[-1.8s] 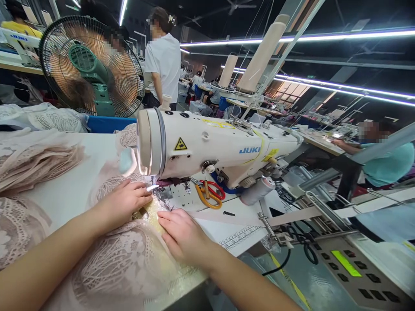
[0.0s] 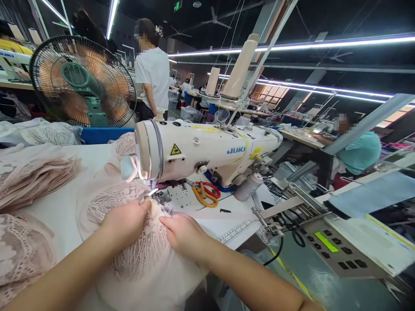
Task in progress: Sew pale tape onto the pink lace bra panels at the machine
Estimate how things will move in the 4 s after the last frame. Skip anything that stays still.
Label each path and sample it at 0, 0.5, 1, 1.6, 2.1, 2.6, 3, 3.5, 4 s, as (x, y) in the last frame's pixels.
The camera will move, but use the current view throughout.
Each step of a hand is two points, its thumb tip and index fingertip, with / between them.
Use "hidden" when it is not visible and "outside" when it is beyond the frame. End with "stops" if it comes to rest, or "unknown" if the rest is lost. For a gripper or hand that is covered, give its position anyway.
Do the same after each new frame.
pink lace bra panel: (136, 233) (140, 232) (142, 233) (143, 233) (145, 232) (143, 224) (142, 219) (141, 222) (139, 217)
left hand: (134, 217)/(148, 203) (151, 214)/(143, 226) (156, 214)/(152, 204) (154, 211)/(151, 204) (150, 255)/(147, 210) (136, 229)/(132, 194) (134, 218)/(132, 186) (134, 202)/(126, 186) (132, 188)/(123, 180)
right hand: (170, 230)/(163, 229) (169, 232)/(160, 216) (168, 228)/(160, 220) (166, 226)/(160, 215) (186, 241)/(173, 237) (175, 230)/(162, 218) (174, 233)/(159, 207) stops

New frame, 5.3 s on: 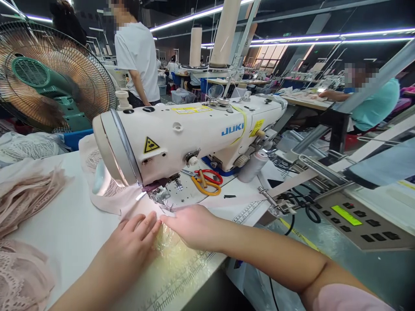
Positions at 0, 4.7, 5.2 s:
pink lace bra panel: (130, 203) hidden (95, 172)

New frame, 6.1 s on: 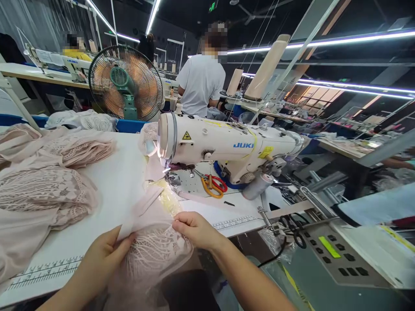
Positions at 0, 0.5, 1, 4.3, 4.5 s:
pink lace bra panel: (154, 242) (158, 242) (161, 254) (169, 237) (169, 237)
left hand: (140, 237)/(139, 237) (158, 226)/(141, 240) (158, 244)/(153, 250) (171, 213)/(168, 208) (171, 212)/(168, 210)
right hand: (169, 226)/(179, 233) (170, 231)/(184, 233) (181, 242)/(192, 249) (188, 245)/(179, 238) (182, 237)/(173, 231)

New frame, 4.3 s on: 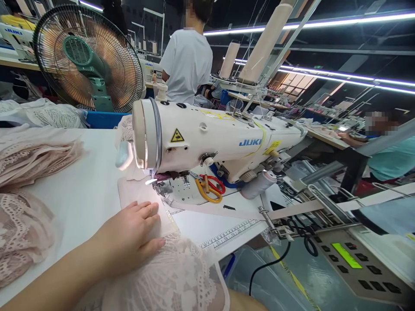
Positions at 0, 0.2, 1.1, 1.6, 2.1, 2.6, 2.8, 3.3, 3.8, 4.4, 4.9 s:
pink lace bra panel: (162, 259) (162, 258) (152, 233) (152, 230) (146, 226) (142, 228) (141, 228) (140, 235) (136, 240) (136, 236) (133, 235)
left hand: (161, 238)/(158, 227) (161, 236)/(158, 229) (160, 216)/(160, 210) (160, 216)/(157, 202) (156, 208)/(153, 193) (154, 207)/(153, 193) (155, 203)/(153, 198) (151, 212)/(152, 195) (151, 214)/(153, 194) (150, 208)/(152, 193) (150, 203)/(152, 188)
right hand: (189, 298)/(174, 281) (179, 285)/(166, 270) (150, 266)/(123, 271) (145, 267)/(123, 270) (141, 255)/(130, 258) (134, 257)/(121, 251) (127, 260)/(114, 255) (185, 222)/(175, 202) (165, 231)/(161, 235) (165, 225)/(159, 227) (163, 221)/(157, 222)

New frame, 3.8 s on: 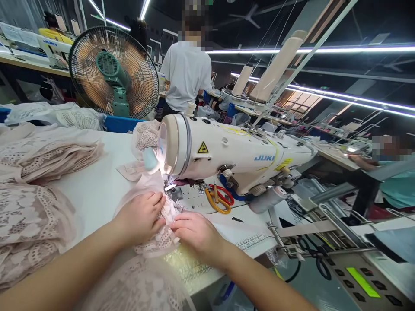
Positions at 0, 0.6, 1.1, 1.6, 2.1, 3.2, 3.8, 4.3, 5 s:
pink lace bra panel: (149, 242) (150, 238) (146, 236) (141, 232) (142, 230) (135, 225) (130, 225) (129, 222) (137, 222)
left hand: (163, 217)/(165, 198) (163, 212)/(164, 197) (163, 207)/(164, 192) (148, 217)/(159, 225) (156, 223)/(165, 221) (149, 200)/(163, 202) (149, 177)/(152, 180) (153, 167)/(151, 164) (163, 214)/(159, 216)
right hand: (178, 235)/(174, 239) (179, 230)/(173, 231) (176, 226)/(171, 226) (177, 222)/(172, 220) (174, 216)/(176, 219) (177, 216)/(168, 209) (178, 215)/(169, 212) (180, 213)/(172, 211) (185, 207)/(177, 206)

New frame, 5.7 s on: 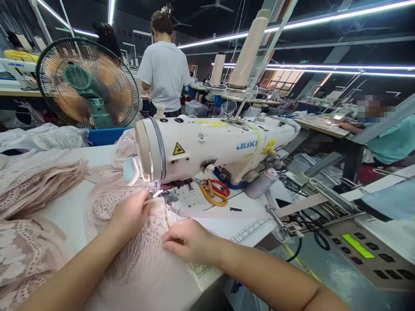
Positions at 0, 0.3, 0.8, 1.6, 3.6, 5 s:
pink lace bra panel: (139, 238) (144, 240) (147, 238) (153, 238) (148, 218) (135, 194)
left hand: (147, 204)/(148, 204) (142, 216)/(153, 210) (153, 210)/(157, 208) (158, 225)/(155, 211) unknown
right hand: (163, 249)/(163, 249) (171, 242)/(170, 249) (174, 234)/(177, 240) (171, 221)/(171, 222) (165, 236)/(169, 218) (180, 230)/(170, 218)

